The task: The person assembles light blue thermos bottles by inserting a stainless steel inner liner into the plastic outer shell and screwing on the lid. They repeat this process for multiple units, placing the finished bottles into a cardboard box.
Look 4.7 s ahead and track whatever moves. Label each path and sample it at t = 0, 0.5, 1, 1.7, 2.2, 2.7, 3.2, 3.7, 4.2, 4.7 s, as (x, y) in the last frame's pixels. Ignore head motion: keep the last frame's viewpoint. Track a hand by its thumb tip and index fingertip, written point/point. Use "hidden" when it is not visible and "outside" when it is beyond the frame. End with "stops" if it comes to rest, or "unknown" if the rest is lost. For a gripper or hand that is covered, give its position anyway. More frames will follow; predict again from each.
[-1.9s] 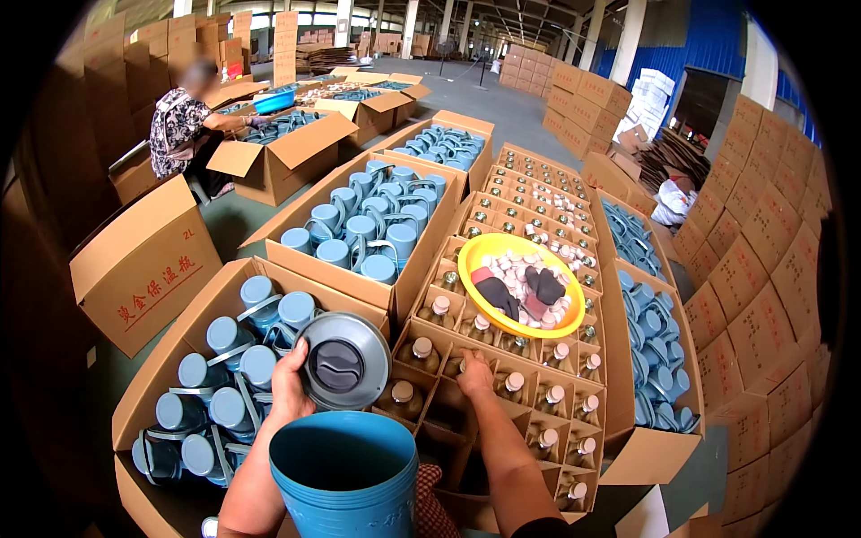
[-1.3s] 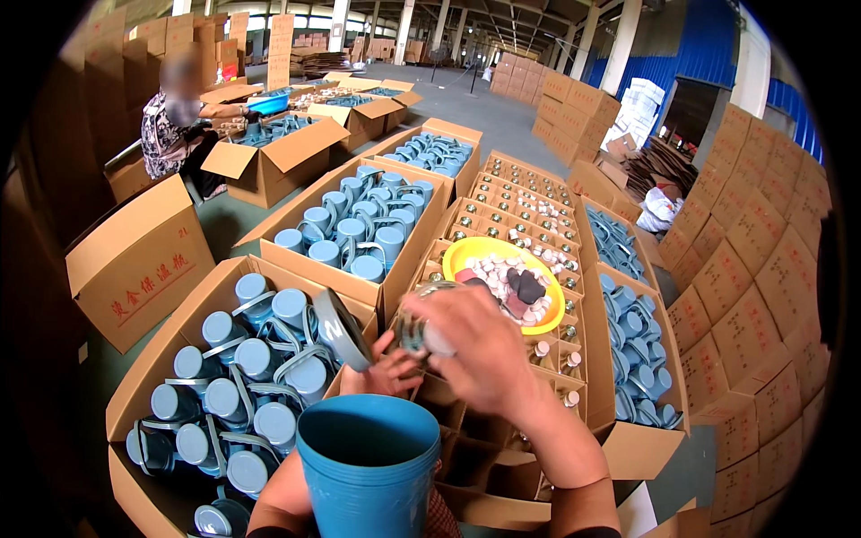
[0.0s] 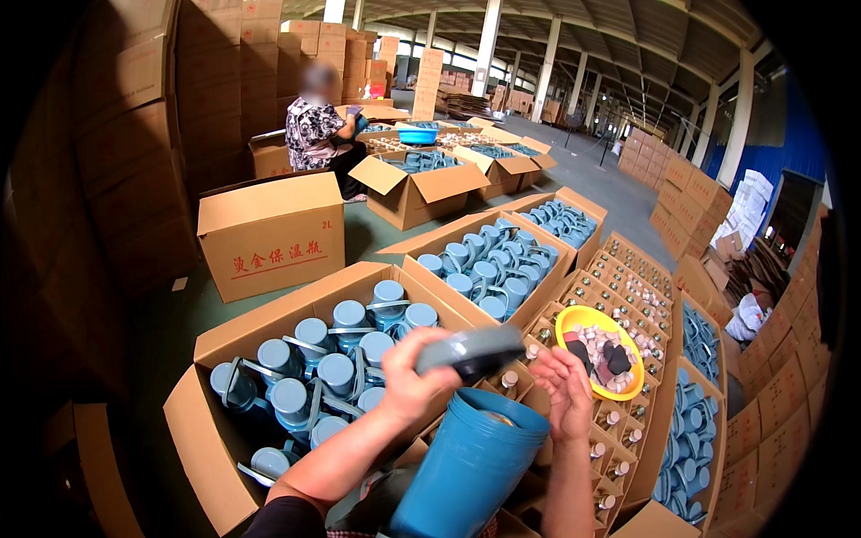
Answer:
light blue thermos shell with handle: (468, 468) (468, 477) (473, 472) (459, 479) (460, 466) (464, 475) (442, 475) (437, 478) (433, 479) (428, 482)
grey round lid with black centre: (470, 352) (507, 411) (498, 411) (487, 413) (484, 399) (494, 412) (471, 407) (464, 405) (465, 402) (474, 412)
left hand: (458, 368)/(451, 338) (494, 418)/(503, 401) (468, 454)/(481, 416) (472, 456)/(475, 419) (469, 415)/(472, 396) (470, 465)/(483, 415) (462, 445)/(464, 408) (462, 433)/(452, 404) (458, 428)/(452, 402) (474, 435)/(481, 405)
right hand: (565, 374)/(549, 353) (565, 419)/(538, 412) (562, 422)/(541, 411) (540, 416)/(499, 412) (538, 400)/(495, 396) (551, 427)/(516, 420) (507, 394)/(484, 406) (495, 388)/(478, 400) (517, 380)/(488, 394) (508, 380)/(483, 400)

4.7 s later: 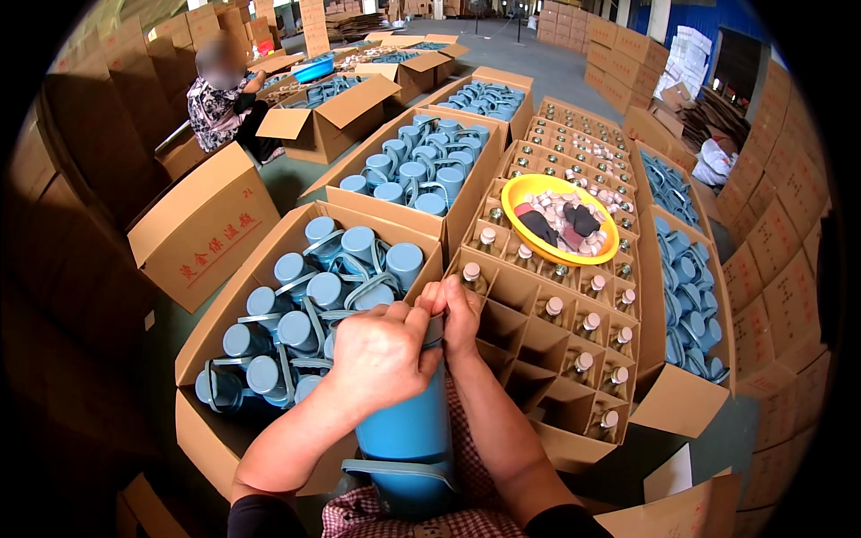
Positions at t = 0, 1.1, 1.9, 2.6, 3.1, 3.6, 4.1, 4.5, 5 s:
light blue thermos shell with handle: (404, 420) (435, 458) (446, 431) (265, 420) (224, 402) (250, 414) stops
grey round lid with black centre: (425, 327) (454, 372) (483, 328) (214, 432) hidden hidden hidden hidden hidden
light blue thermos shell with handle: (274, 454) (274, 454) (274, 454) (274, 454) (274, 454) (268, 460) (288, 452) (256, 453) (206, 378)
left hand: (430, 354)/(424, 319) (386, 326)/(417, 321) (404, 422)/(409, 406) (315, 426)/(314, 412) (294, 423)/(303, 411) (319, 459)/(300, 436) (302, 455)/(287, 448) (260, 417)/(239, 419) (108, 422)/(96, 419)
right hand: (455, 279)/(437, 309) (512, 361)/(474, 377) (545, 366)/(536, 339) (334, 458)/(349, 446) (237, 374)/(230, 365) (276, 415)/(266, 412) (319, 378)/(313, 375) (348, 400)/(340, 396) (374, 348)/(358, 342)

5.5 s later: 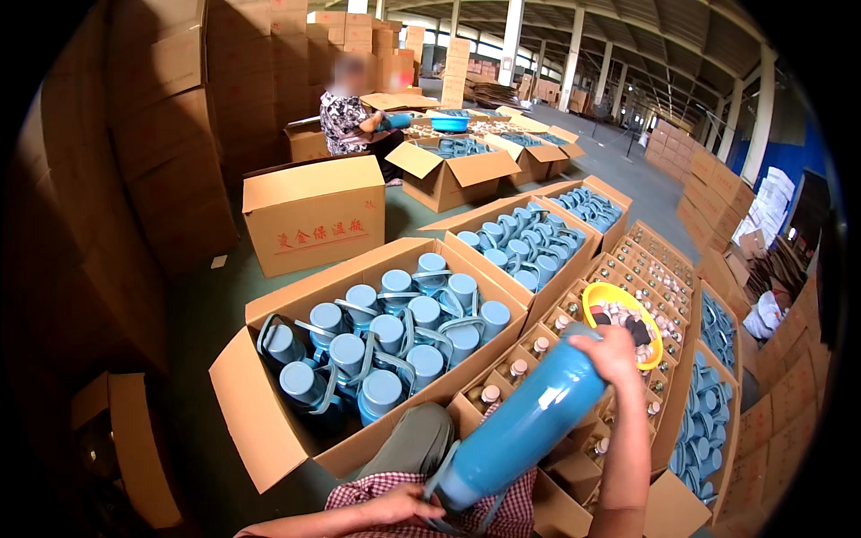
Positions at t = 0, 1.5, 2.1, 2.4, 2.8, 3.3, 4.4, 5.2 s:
light blue thermos shell with handle: (522, 421) (508, 405) (508, 405) (508, 405) (508, 405) (508, 405) (506, 416) (504, 414)
grey round lid with black centre: (581, 339) (454, 310) (449, 271) (441, 251) (448, 292) (519, 305) (533, 354) (528, 355)
shiny silver inner liner: hidden hidden (525, 263) (537, 266) (533, 342) (525, 376) hidden hidden
left hand: (435, 507)/(436, 506) (430, 289)/(439, 292) (468, 275)/(489, 271) (505, 239)/(530, 236) (487, 296)/(498, 315) (491, 315)/(484, 287) (521, 390)/(521, 354) (521, 359)/(511, 354)
right hand: (570, 338)/(584, 341) (475, 402)/(480, 392) (525, 324)/(508, 284) (606, 256)/(604, 225) (568, 350)/(544, 318) (538, 363)/(527, 360) (583, 360)/(561, 357) (595, 363)/(555, 339)

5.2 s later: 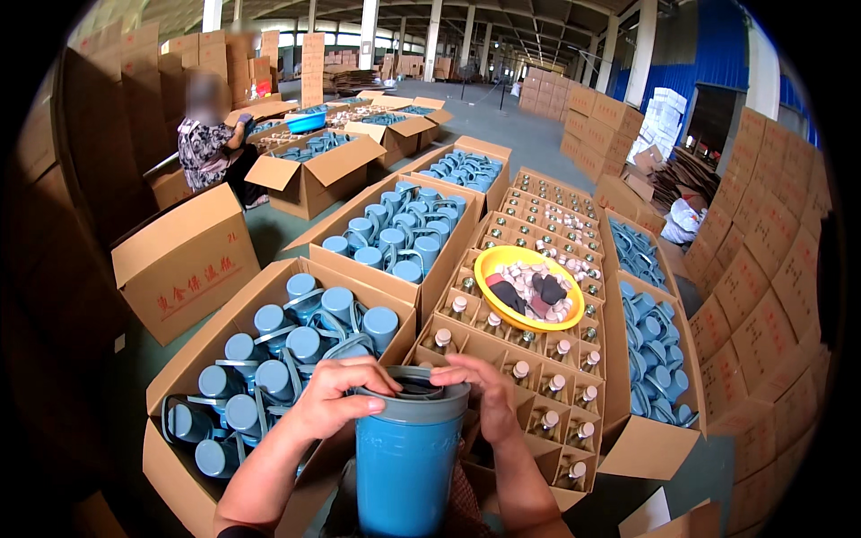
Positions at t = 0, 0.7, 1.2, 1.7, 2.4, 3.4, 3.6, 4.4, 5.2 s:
light blue thermos shell with handle: (408, 464) (411, 462) (403, 460) (394, 470) (440, 494) (418, 501) (417, 515) (385, 494) (345, 504)
grey round lid with black centre: (414, 390) (447, 390) (431, 397) (432, 396) (471, 425) (416, 456) (416, 481) (326, 398) (294, 428)
left hand: (399, 407)/(390, 399) (441, 410)/(441, 388) (421, 413)/(426, 401) (419, 421)/(420, 405) (407, 453)/(420, 454) (426, 425)/(443, 435) (428, 429)/(446, 438) (350, 457)/(367, 466) (278, 459)/(273, 454)
right hand: (503, 375)/(450, 350) (499, 352)/(417, 350) (484, 370)/(422, 366) (477, 364)/(421, 386) (477, 432)/(481, 404) (444, 466)/(422, 453) (430, 492)/(398, 474) (462, 526)/(416, 519) (457, 462)/(442, 463)

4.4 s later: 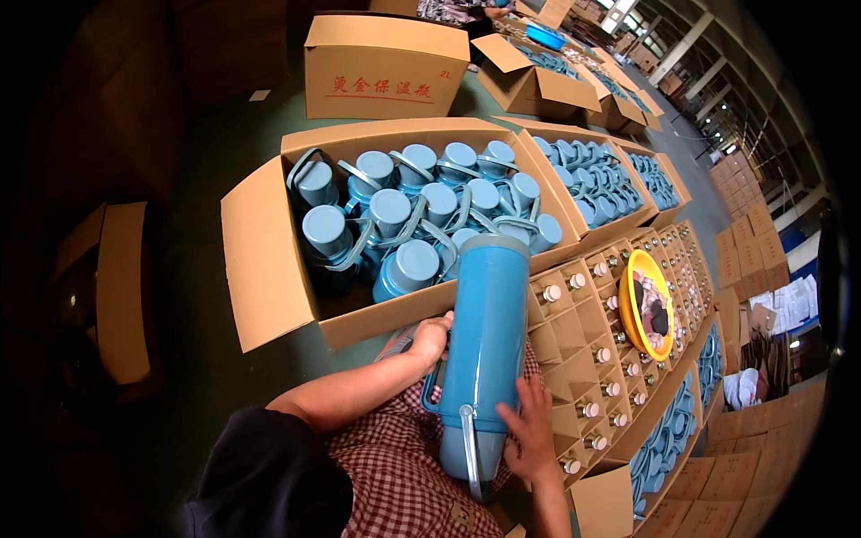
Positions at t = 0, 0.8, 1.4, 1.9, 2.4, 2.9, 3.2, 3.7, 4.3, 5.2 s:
light blue thermos shell with handle: (484, 360) (533, 338) (400, 242) (348, 293) (367, 273) (354, 269) stops
light blue thermos shell with handle: (389, 214) (389, 214) (389, 214) (389, 214) (372, 222) (436, 182) (482, 265) (516, 339) (552, 325) (501, 299)
grey round lid with black centre: hidden hidden hidden hidden hidden hidden (591, 229) (567, 271) (596, 276) (556, 193)
left hand: (456, 309)/(463, 328) (384, 267)/(379, 260) (327, 221)/(327, 217) (350, 207)/(350, 206) (393, 221)/(382, 213) (417, 162)/(414, 151) (435, 376)/(447, 338) (478, 412)/(496, 404) (590, 216)/(606, 223) (542, 140)/(549, 153)
right hand: (513, 433)/(497, 400) (635, 359)/(601, 358) (461, 203)/(450, 204) (374, 283)/(382, 289) (391, 291)/(393, 277) (469, 279)/(464, 271) (568, 256)/(544, 243) (606, 282)/(593, 282) (628, 309)/(605, 282) (557, 278)/(558, 272)

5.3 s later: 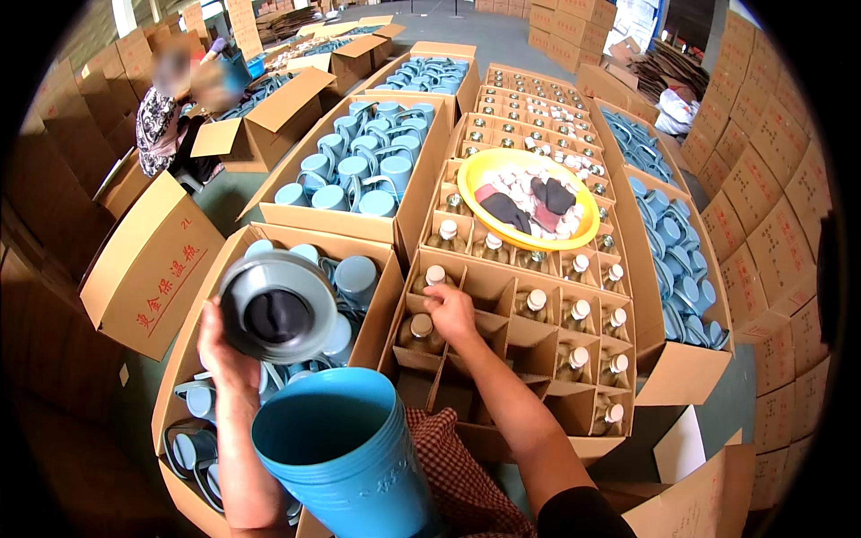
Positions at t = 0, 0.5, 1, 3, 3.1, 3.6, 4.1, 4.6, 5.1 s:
light blue thermos shell with handle: (344, 457) (344, 457) (344, 457) (422, 486) (415, 489) (403, 476) (404, 459) (413, 458) (417, 465)
grey round lid with black centre: (277, 308) (322, 300) (252, 282) (396, 425) (389, 424) (376, 414) (379, 409) (388, 406) (383, 417)
shiny silver inner liner: (432, 280) (422, 283) (357, 268) hidden hidden hidden hidden hidden hidden
left hand: (212, 303)/(235, 284) (314, 312)/(343, 302) (320, 254)/(365, 223) (415, 487)/(376, 463) (410, 483)/(370, 451) (384, 477)/(349, 439) (341, 461)/(337, 433) (349, 449)/(357, 428) (310, 414)/(357, 404)
right hand: (424, 301)/(424, 290) (432, 283)/(421, 256) (439, 303)/(387, 207) (483, 452)/(460, 398) (466, 435)/(453, 398) (471, 340)/(436, 371) (487, 342)/(399, 344) (492, 349)/(399, 345) (494, 383)/(427, 410)

